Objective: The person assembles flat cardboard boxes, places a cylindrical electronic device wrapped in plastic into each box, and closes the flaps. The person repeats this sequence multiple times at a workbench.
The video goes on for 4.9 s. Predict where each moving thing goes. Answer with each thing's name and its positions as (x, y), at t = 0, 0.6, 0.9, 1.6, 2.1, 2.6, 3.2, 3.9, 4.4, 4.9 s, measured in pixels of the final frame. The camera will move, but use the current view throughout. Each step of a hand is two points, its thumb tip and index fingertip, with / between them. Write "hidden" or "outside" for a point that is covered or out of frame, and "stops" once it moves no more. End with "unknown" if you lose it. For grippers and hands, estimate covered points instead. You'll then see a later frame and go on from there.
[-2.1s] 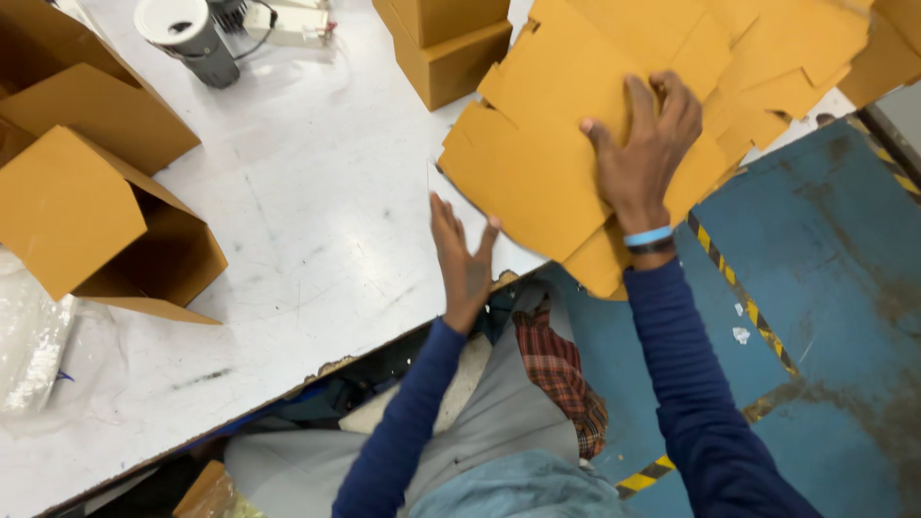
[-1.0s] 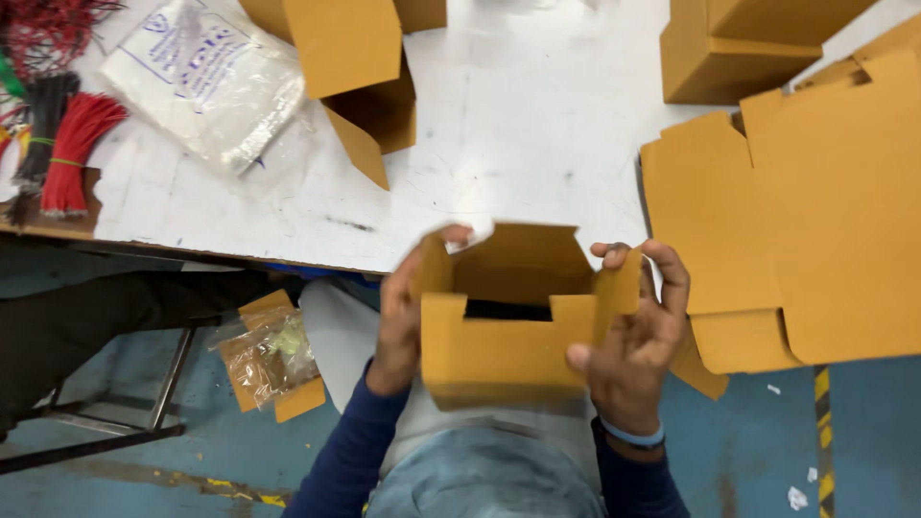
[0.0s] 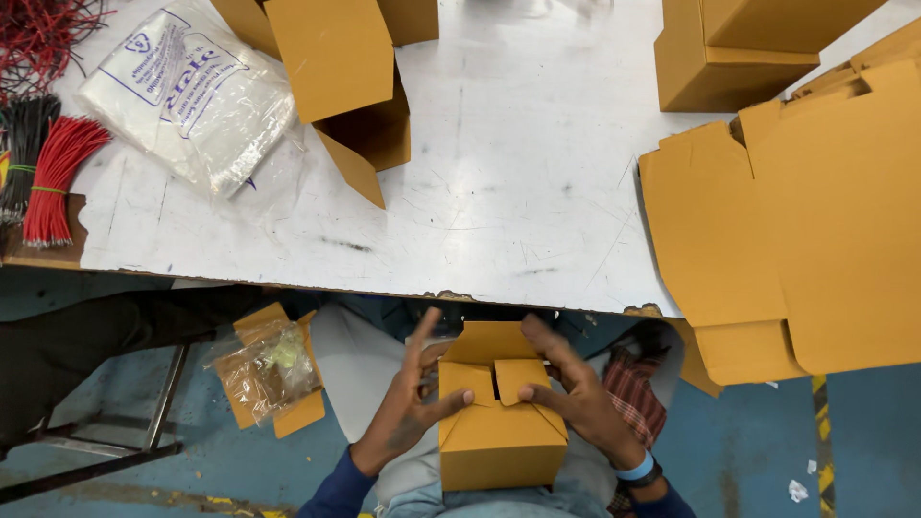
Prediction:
brown cardboard box: (499, 410) (493, 430) (478, 406) (504, 170) (518, 162) (507, 147) (423, 171) (420, 155) (469, 133) (469, 133)
white and black cylindrical downlight: hidden hidden hidden hidden hidden hidden outside (551, 183) (558, 208) (556, 204)
white LED driver with wires: outside outside outside outside outside outside outside (565, 17) (573, 25) (573, 25)
left hand: (471, 395)/(464, 353) (481, 412)/(468, 391) (455, 444)/(458, 386) (470, 273)/(400, 180) (499, 245)/(432, 128) (502, 226)/(412, 126) (430, 248)/(348, 141) (447, 238)/(347, 148) (285, 198)/(298, 183) (216, 82)/(226, 94)
right hand: (524, 391)/(531, 336) (502, 406)/(512, 384) (551, 366)/(532, 338) (553, 237)/(545, 213) (493, 183)/(481, 171) (493, 162)/(487, 140) outside (533, 225)/(546, 183) (544, 249)/(584, 186) (542, 246)/(565, 193)

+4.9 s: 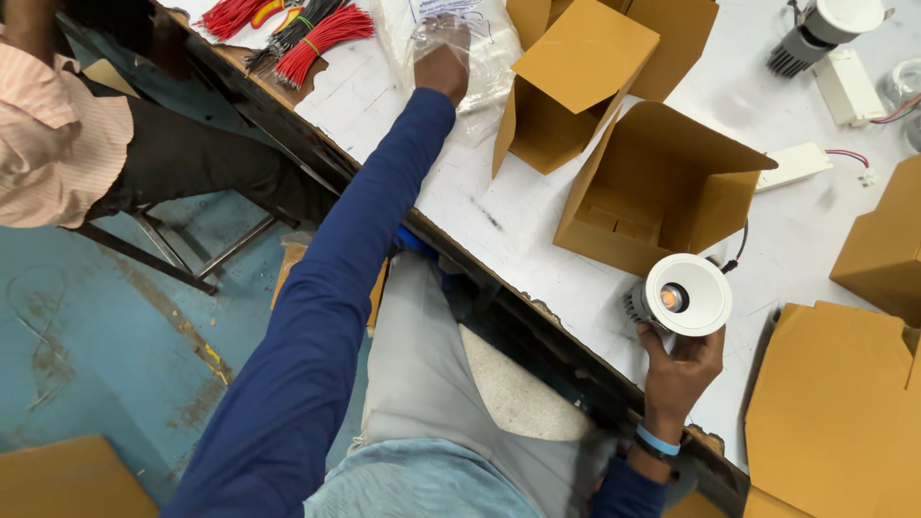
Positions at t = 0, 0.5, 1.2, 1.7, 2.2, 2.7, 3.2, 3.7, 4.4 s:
clear plastic bag: hidden hidden (480, 84) (528, 340) (346, 183) (265, 217) (353, 244) (401, 282) (580, 363)
clear plastic bag: hidden hidden hidden (556, 339) (619, 280) (469, 99) (491, 62) (479, 65) hidden
left hand: (468, 41)/(467, 54) (462, 32)/(468, 2) (502, 84)/(475, 88) (516, 286)/(493, 302) (328, 187)/(317, 166) (257, 258)/(233, 264) (313, 278)/(309, 256) (365, 289)/(350, 277) (544, 321)/(548, 336)
right hand: (640, 325)/(692, 295) (638, 325)/(688, 295) (640, 325)/(703, 297) (615, 323)/(606, 324) (637, 375)/(621, 378) (463, 120)/(496, 77) (481, 33)/(488, 24) (470, 80)/(477, 44) (578, 372)/(594, 352)

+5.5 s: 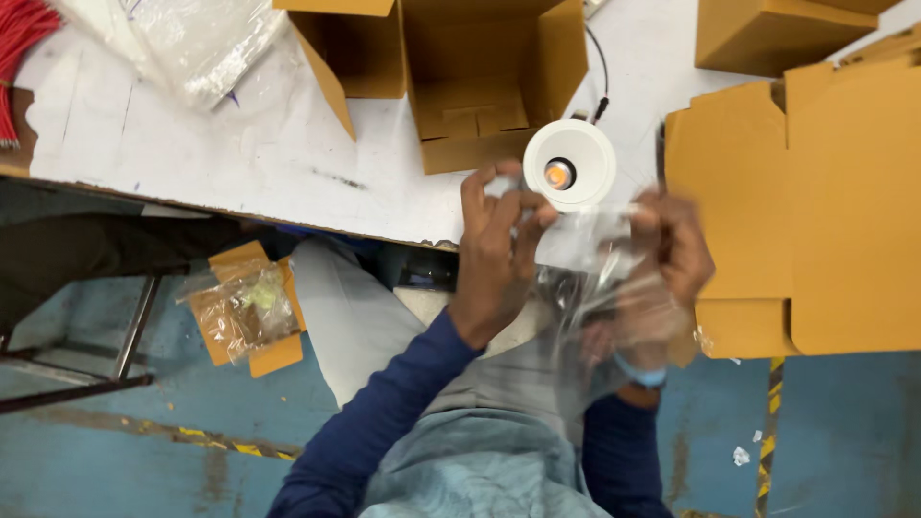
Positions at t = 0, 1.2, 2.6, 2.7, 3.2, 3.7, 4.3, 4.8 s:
brown cardboard box: (489, 83) (489, 83) (489, 83) (489, 83) (489, 83) (482, 73) (491, 63) (493, 78)
white and black cylindrical downlight: (568, 168) (568, 168) (575, 228) (577, 227) (589, 208) (475, 60) (470, 98) (504, 103)
white LED driver with wires: outside outside outside outside outside (644, 74) (622, 66) (622, 66)
clear plastic bag: (604, 295) (588, 205) (583, 232) (590, 231) (588, 211) (468, 58) (465, 96) (498, 96)
left hand: (546, 213)/(540, 210) (541, 146)/(545, 163) (531, 195)/(526, 177) (528, 216)/(527, 167) (540, 258)/(545, 174) (434, 99)/(400, 29) (449, 99)/(410, 46) (498, 134)/(497, 90)
right hand: (637, 220)/(634, 212) (606, 187)/(599, 170) (589, 223)/(601, 197) (641, 231)/(626, 190) (541, 240)/(562, 212) (518, 133)/(513, 17) (510, 86)/(491, 82) (623, 38)/(611, 9)

